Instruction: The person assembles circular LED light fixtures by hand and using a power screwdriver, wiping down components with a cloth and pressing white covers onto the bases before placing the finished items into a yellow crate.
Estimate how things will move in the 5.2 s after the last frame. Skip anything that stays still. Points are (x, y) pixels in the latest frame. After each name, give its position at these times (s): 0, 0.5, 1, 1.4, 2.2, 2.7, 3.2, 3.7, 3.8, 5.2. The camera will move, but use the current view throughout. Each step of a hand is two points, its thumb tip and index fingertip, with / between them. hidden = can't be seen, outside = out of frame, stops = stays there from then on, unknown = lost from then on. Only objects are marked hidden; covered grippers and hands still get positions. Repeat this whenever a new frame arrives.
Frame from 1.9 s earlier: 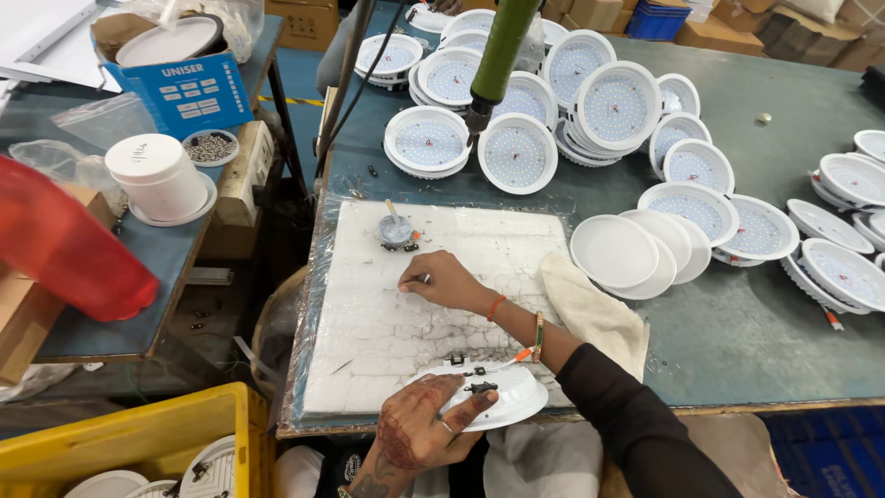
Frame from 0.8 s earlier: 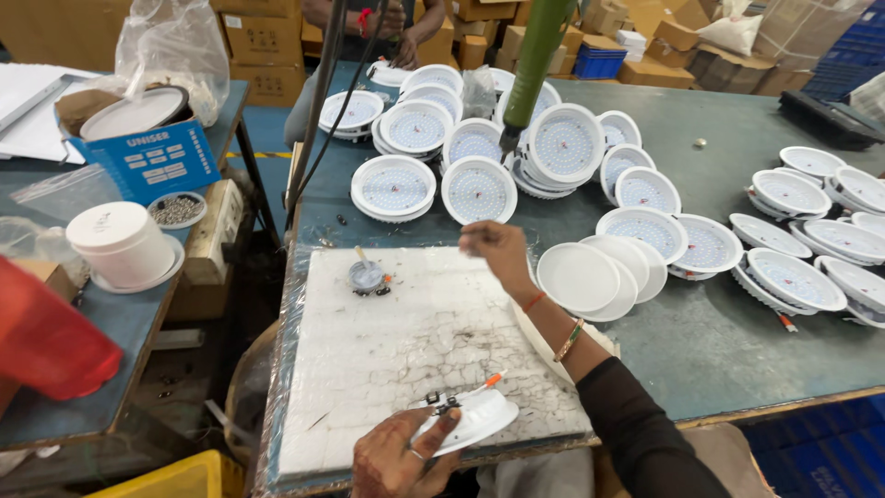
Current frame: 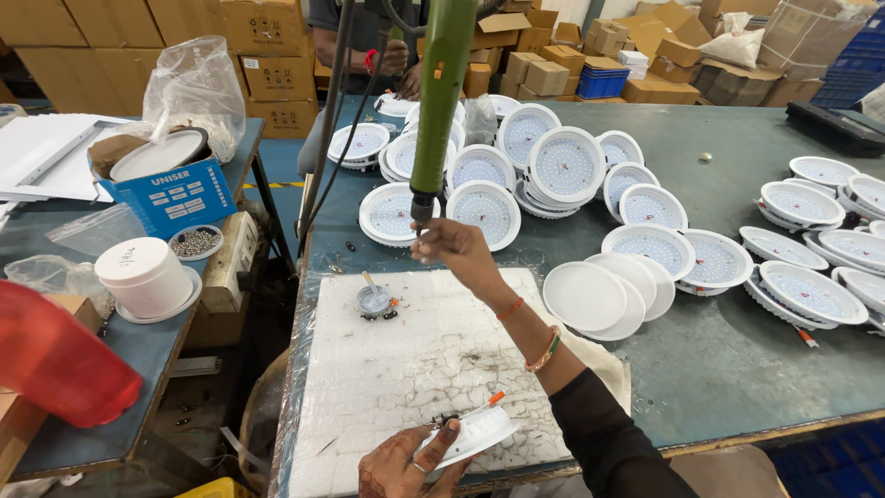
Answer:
round white light fixture with cover: (473, 434) (474, 437) (471, 438) (471, 438) (472, 425) (480, 439) (480, 430) (480, 430) (481, 431) (421, 422)
green power screwdriver: (440, 97) (454, 106) (480, 120) (474, 108) (476, 114) (605, 256) (584, 298) (561, 293) (549, 293) (477, 129)
left hand: (466, 465)/(457, 420) (466, 464)/(460, 422) (463, 464)/(456, 422) (465, 465)/(458, 424) (476, 448)/(459, 399) (475, 471)/(472, 430) (482, 460)/(479, 415) (490, 462)/(487, 417) (488, 463)/(488, 419) (396, 418)/(334, 380)
right hand: (422, 249)/(414, 229) (419, 256)/(414, 239) (445, 272)/(436, 257) (450, 245)/(445, 230) (503, 68)/(455, 93) (744, 280)/(587, 304) (733, 339)/(576, 338) (717, 357)/(564, 347) (710, 361)/(560, 358) (464, 419)/(458, 397)

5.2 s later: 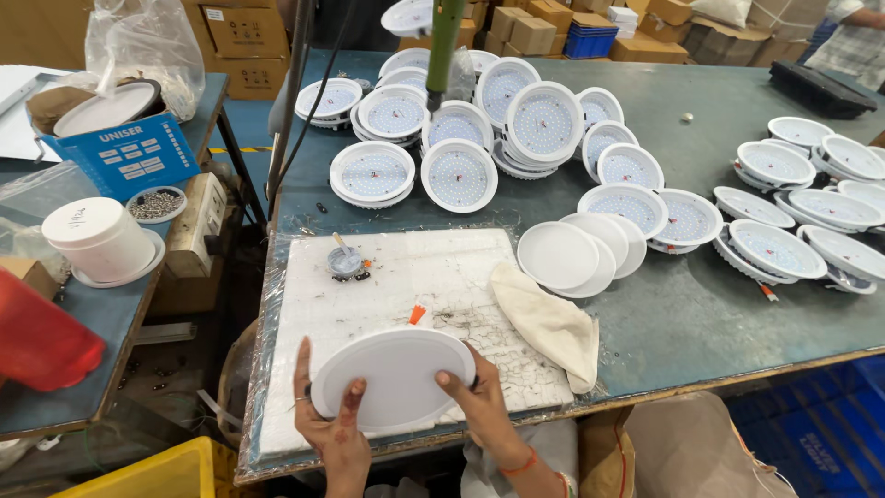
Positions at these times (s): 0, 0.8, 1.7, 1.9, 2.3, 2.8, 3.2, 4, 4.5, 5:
round white light fixture with cover: (394, 378) (427, 372) (441, 365) (444, 368) (444, 372) (439, 382) (428, 386) (437, 395) (446, 386) (447, 376)
left hand: (367, 374)/(307, 339) (411, 389)/(411, 360) (449, 389)/(431, 316) (445, 388)/(433, 324) (458, 389)/(437, 328) (442, 400)/(447, 355) (438, 408)/(442, 378) (432, 415)/(445, 395) (452, 413)/(458, 382) (450, 398)/(446, 363)
right hand: (437, 374)/(433, 354) (445, 392)/(435, 335) (448, 380)/(441, 337) (450, 378)/(442, 340) (461, 361)/(450, 348) (459, 346)/(454, 364) (429, 419)/(440, 368) (447, 340)/(435, 336) (372, 331)/(371, 326) (440, 243)/(440, 235)

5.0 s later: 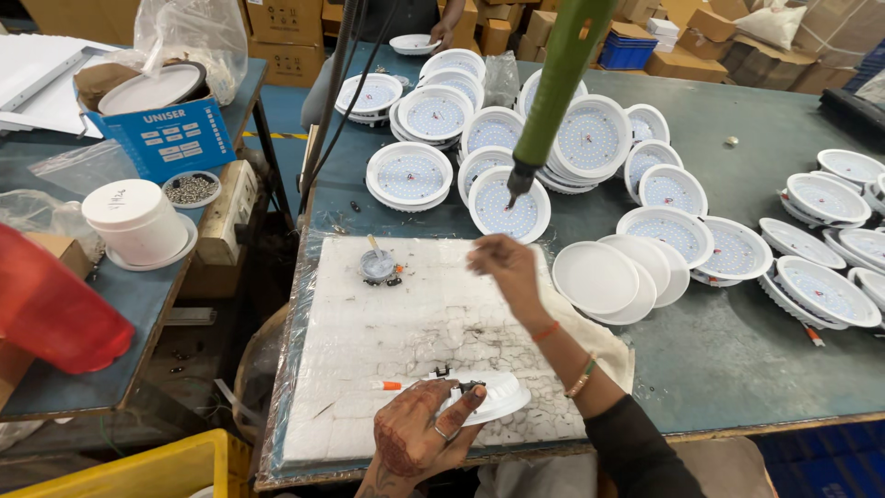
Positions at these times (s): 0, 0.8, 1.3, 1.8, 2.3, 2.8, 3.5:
round white light fixture with cover: (477, 397) (477, 396) (476, 394) (477, 384) (475, 374) (470, 389) (471, 384)
green power screwdriver: (557, 83) (505, 84) (521, 78) (521, 58) (576, 113) (694, 228) (670, 253)
left hand: (477, 418)/(479, 384) (483, 416)/(486, 384) (482, 415)/(484, 383) (488, 404)/(484, 364) (490, 395)/(482, 352) (482, 405)/(482, 374) (492, 401)/(487, 362)
right hand: (474, 253)/(474, 246) (462, 243)/(456, 225) (481, 231)/(477, 218) (523, 81)/(502, 78) (654, 71)/(554, 105) (761, 262)/(590, 284) (726, 294)/(569, 299)

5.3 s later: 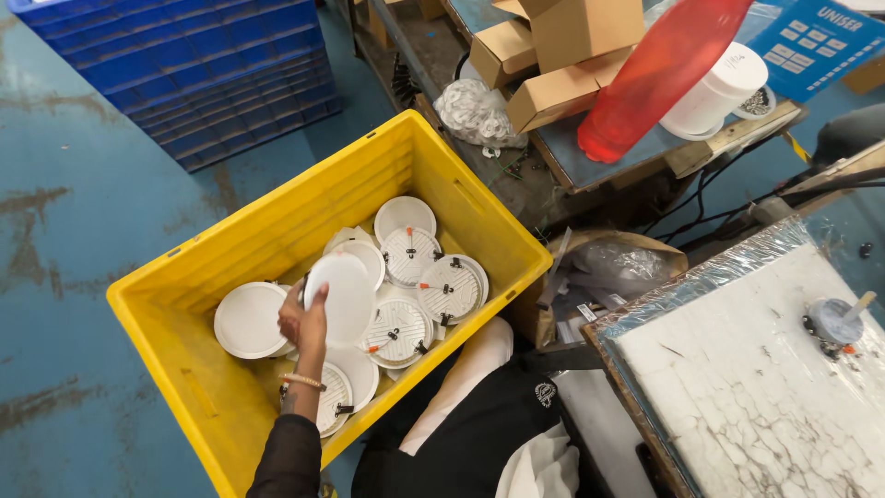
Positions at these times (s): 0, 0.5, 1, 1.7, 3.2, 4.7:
round white light fixture with cover: (340, 299) (307, 404) (364, 266) hidden hidden hidden
round white LED base: outside outside outside outside (775, 460) (759, 458)
left hand: (329, 279)/(305, 276) (294, 377)/(277, 389) (381, 273)/(361, 249) (687, 402)/(699, 381) (716, 393)/(717, 369) (729, 389)/(761, 364)

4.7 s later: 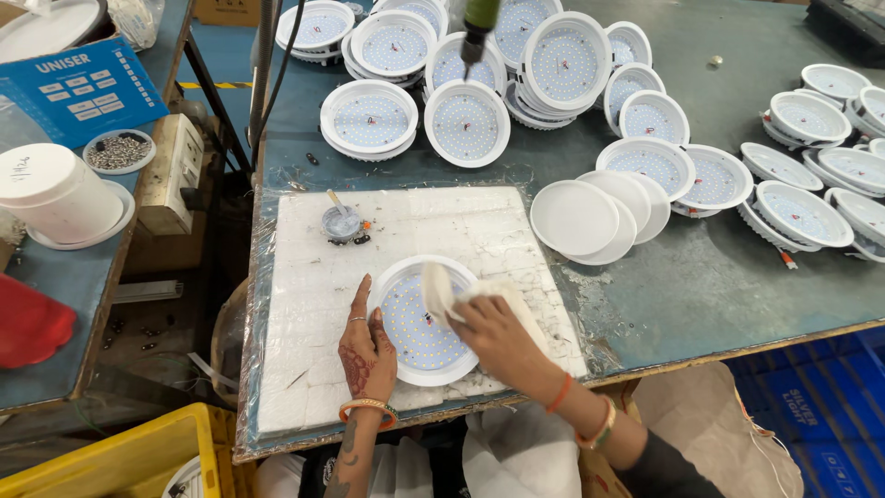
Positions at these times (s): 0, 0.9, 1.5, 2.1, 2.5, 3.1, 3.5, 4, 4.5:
round white LED base: (426, 321) (430, 319) (430, 319) (434, 322) (441, 336) stops
cream wiping cloth: (477, 302) (603, 286) stops
white round diffuser cover: (574, 217) (574, 217) (582, 197) (582, 205) (474, 295) (465, 319) (455, 321) (448, 313) (444, 315)
left hand: (377, 310)/(366, 277) (400, 361)/(351, 331) (314, 321)/(337, 291) (388, 322)/(353, 282) (402, 321)/(401, 282) (434, 336)/(390, 268) (420, 326)/(392, 272) (419, 332)/(376, 261) (437, 351)/(371, 283)
right hand: (476, 331)/(451, 316) (586, 240)/(588, 221) (620, 189)/(624, 168) (634, 203)/(637, 195) (519, 280)/(524, 272) (513, 345)/(511, 292) (516, 343)/(500, 298) (479, 344)/(490, 296) (480, 343)/(487, 289)

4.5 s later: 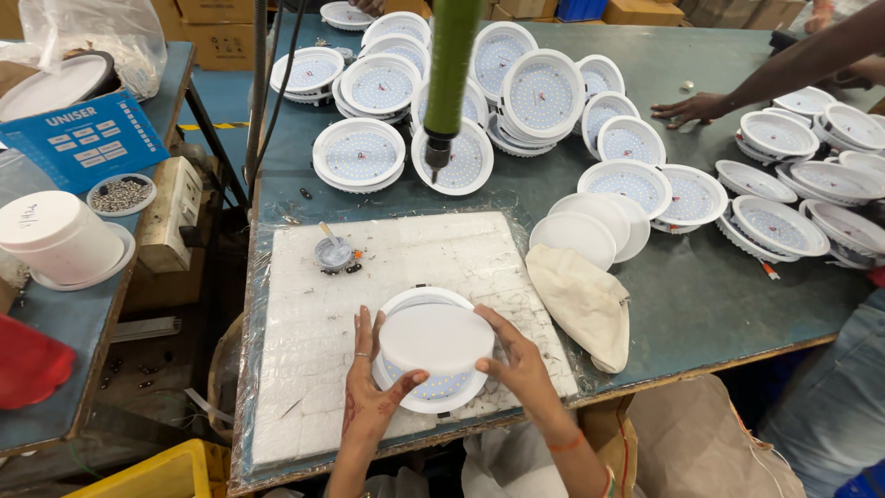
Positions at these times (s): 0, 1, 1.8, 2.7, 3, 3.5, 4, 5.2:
round white LED base: (430, 362) (430, 362) (431, 351) (427, 352) (432, 340) (443, 343) (455, 348) (449, 377)
white round diffuser cover: (436, 339) (429, 342) (431, 347) (425, 348) (429, 339) (442, 356) (457, 364) (469, 407)
left hand: (430, 375)/(364, 310) (415, 401)/(375, 306) (424, 410)/(416, 345) (398, 349)/(352, 330) (398, 355)/(374, 327) (444, 361)/(419, 326) (463, 368)/(436, 329) (456, 409)/(464, 370)
right hand: (471, 365)/(478, 312) (467, 389)/(480, 318) (470, 392)/(465, 338) (469, 344)/(481, 312) (470, 349)/(479, 306) (474, 359)/(472, 324) (478, 368)/(473, 326) (471, 361)/(468, 367)

